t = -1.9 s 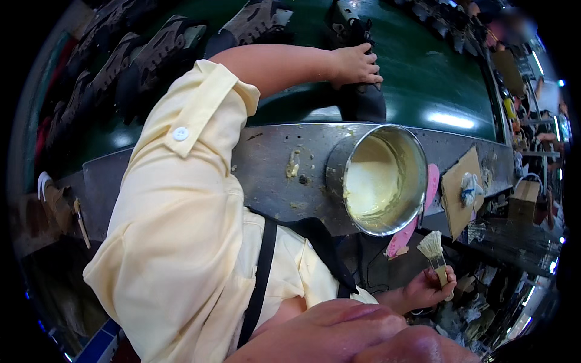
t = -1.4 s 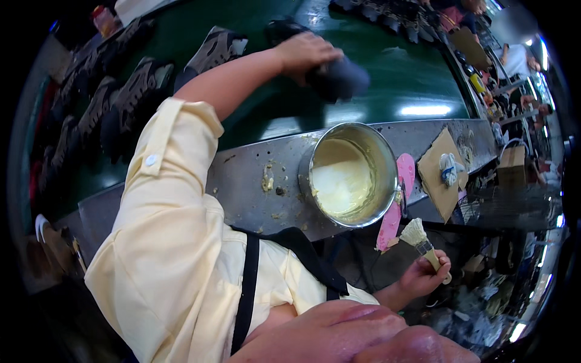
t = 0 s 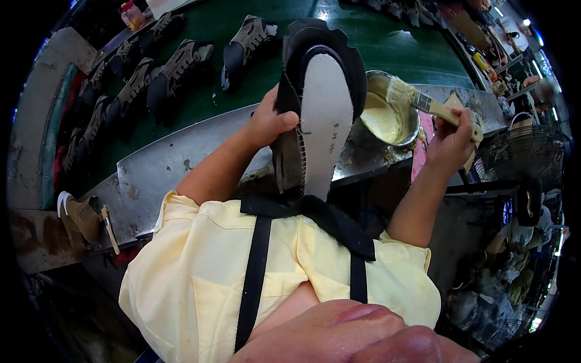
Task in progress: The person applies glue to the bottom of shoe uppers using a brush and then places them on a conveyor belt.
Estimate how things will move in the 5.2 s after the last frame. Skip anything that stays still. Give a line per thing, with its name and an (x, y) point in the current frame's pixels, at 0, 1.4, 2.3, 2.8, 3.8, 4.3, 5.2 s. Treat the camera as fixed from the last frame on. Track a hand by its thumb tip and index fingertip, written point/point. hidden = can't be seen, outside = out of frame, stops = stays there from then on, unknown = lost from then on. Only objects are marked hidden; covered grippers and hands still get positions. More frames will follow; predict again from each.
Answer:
wooden-handled glue brush: (434, 108) (409, 91) (406, 83) (419, 117) (426, 82) (424, 113) (435, 70)
grey and black shoe upper: (318, 111) (324, 113) (334, 115) (335, 117) (351, 117) (345, 113) (356, 116)
left hand: (294, 117)/(311, 83) (306, 123)/(324, 91) (307, 115)/(331, 94) (307, 111)/(331, 91) (326, 111)/(344, 96) (317, 105)/(340, 92) (322, 92)/(349, 97)
right hand: (466, 113)/(453, 109) (446, 86)/(427, 87) (438, 68)/(422, 73) (443, 123)/(432, 124) (438, 78)/(431, 76) (438, 103)/(429, 104) (459, 72)/(448, 65)

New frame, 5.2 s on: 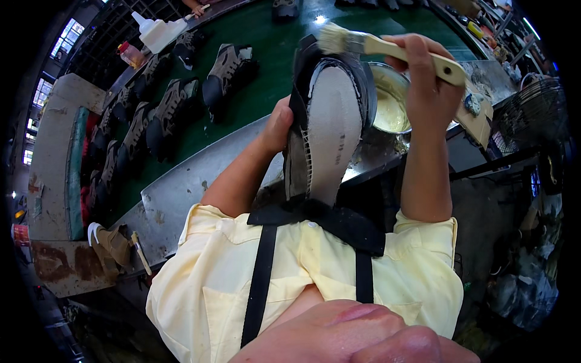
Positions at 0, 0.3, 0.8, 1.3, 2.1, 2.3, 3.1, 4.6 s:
wooden-handled glue brush: (389, 50) (395, 50) (336, 100) (330, 129) (399, 22) (391, 32) (357, 143) (426, 127)
grey and black shoe upper: (329, 120) (330, 118) (325, 121) (325, 115) (337, 121) (339, 121) (331, 116) (292, 91)
left hand: (284, 106)/(322, 101) (281, 98)/(331, 98) (280, 99)/(331, 98) (272, 95)/(326, 94) (288, 98)/(336, 104) (291, 100)/(337, 104) (268, 96)/(319, 106) (292, 87)/(277, 68)
right hand: (414, 42)/(404, 39) (423, 38)/(410, 33) (339, 107)/(346, 101) (333, 138)/(336, 127) (422, 14)/(407, 12) (422, 11)/(409, 13) (375, 151)/(375, 142) (457, 133)/(445, 130)

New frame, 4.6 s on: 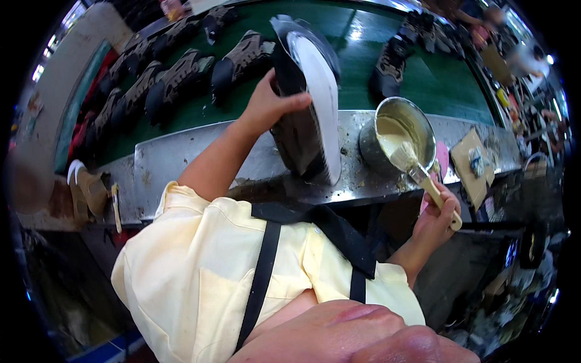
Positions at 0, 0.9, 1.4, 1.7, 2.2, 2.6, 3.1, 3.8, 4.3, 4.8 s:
wooden-handled glue brush: (427, 183) (445, 180) (406, 82) (406, 103) (443, 164) (441, 181) (446, 191) (457, 189) (454, 205) (457, 196)
grey and black shoe upper: (307, 100) (267, 58) (298, 76) (293, 73) (245, 54) (276, 43) (283, 45) (280, 37) stops
grey and black shoe upper: (390, 66) (390, 66) (390, 66) (390, 66) (390, 66) (390, 66) (390, 66) (390, 66) (390, 66) (365, 45)
left hand: (307, 99)/(299, 73) (263, 47)/(254, 39) (320, 119)/(305, 66) (315, 109)/(300, 68) (193, 60)/(209, 56) (239, 44)/(254, 43) (276, 36)/(286, 48) (374, 85)/(375, 93) (350, 79)/(363, 74) (371, 73)/(379, 72)
right hand: (454, 201)/(444, 193) (466, 206)/(459, 193) (419, 111)/(421, 99) (416, 115)/(417, 109) (453, 182)/(452, 174) (454, 198)/(452, 191) (460, 211)/(457, 202) (470, 216)/(467, 205) (465, 224)/(463, 213) (469, 218)/(465, 207)

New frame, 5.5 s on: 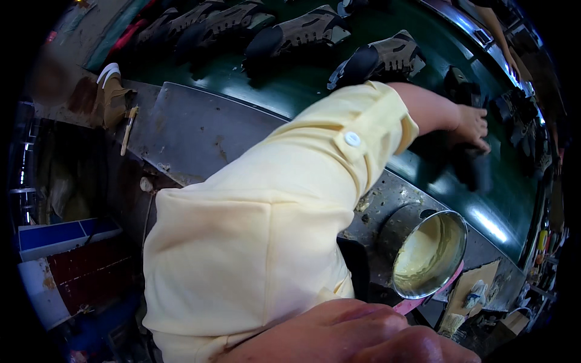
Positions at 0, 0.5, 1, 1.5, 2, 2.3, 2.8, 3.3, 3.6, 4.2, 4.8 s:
wooden-handled glue brush: (449, 327) (441, 328) (436, 258) (442, 291) (440, 328) (363, 340) (422, 322) (415, 340) (401, 337) (412, 323) (376, 351)
grey and black shoe upper: (468, 127) (396, 79) (293, 183) (339, 228) (343, 265) (340, 261) (335, 269) (335, 263) (341, 267) (340, 274) (340, 280)
left hand: (457, 145)/(487, 151) outside (265, 108)/(321, 117) (325, 202)/(370, 175) (318, 257)/(376, 210) (317, 259)/(379, 212) (300, 263)/(372, 218) (309, 250)/(369, 214) (319, 254)/(377, 222) (311, 261)/(374, 224) (306, 265)/(371, 229)
right hand: outside/(430, 361) (439, 349)/(445, 335) (450, 257)/(445, 251) (461, 305)/(452, 295) outside/(462, 346) outside/(385, 353) (447, 355)/(440, 333) outside/(430, 356) outside/(424, 344) (421, 353)/(420, 335) outside/(382, 359)

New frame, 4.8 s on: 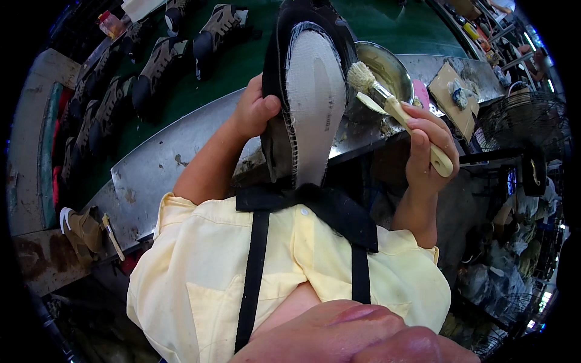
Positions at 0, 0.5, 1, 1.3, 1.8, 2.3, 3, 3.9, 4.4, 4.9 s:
wooden-handled glue brush: (399, 115) (392, 40) (395, 34) (427, 71) (421, 118) (407, 48) (405, 52) (373, 126) (361, 146) (390, 118)
grey and black shoe upper: (307, 95) (319, 96) (322, 100) (325, 101) (325, 104) (334, 105) (335, 100) (321, 86) (316, 88) (326, 93)
left hand: (275, 103)/(302, 78) (290, 101)/(318, 80) (291, 88)/(321, 81) (292, 92)/(324, 81) (294, 98)/(327, 85) (288, 84)/(335, 86) (275, 72)/(333, 75) (259, 63)/(316, 60) (254, 60)/(310, 60) (265, 69)/(316, 76)
right hand: (419, 125)/(415, 117) (407, 49)/(408, 43) (422, 42)/(408, 34) (444, 63)/(434, 58) (438, 109)/(432, 108) (435, 52)/(417, 43) (425, 58)/(415, 51) (389, 140)/(388, 128) (373, 172)/(375, 167) (402, 144)/(407, 136)

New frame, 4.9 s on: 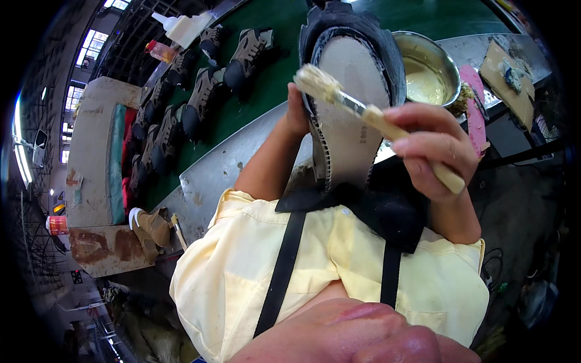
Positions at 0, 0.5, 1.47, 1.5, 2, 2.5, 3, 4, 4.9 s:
wooden-handled glue brush: (379, 123) (406, 47) (472, 116) (476, 124) (460, 70) (508, 61) (481, 35) (479, 62) (505, 101)
grey and black shoe upper: (350, 98) (367, 103) (373, 93) (376, 92) (358, 82) (356, 81) (381, 82) (390, 84) (323, 92)
left hand: (283, 86)/(338, 83) (305, 83)/(366, 64) (330, 95)/(368, 79) (335, 99)/(368, 77) (351, 120)/(349, 61) (382, 121)/(342, 42) (407, 122)/(362, 45) (412, 122)/(366, 44) (355, 94)/(301, 52)
right hand: (402, 151)/(398, 142) (423, 64)/(423, 49) (497, 105)/(484, 106) (503, 111)/(489, 113) (497, 74)/(479, 70) unknown

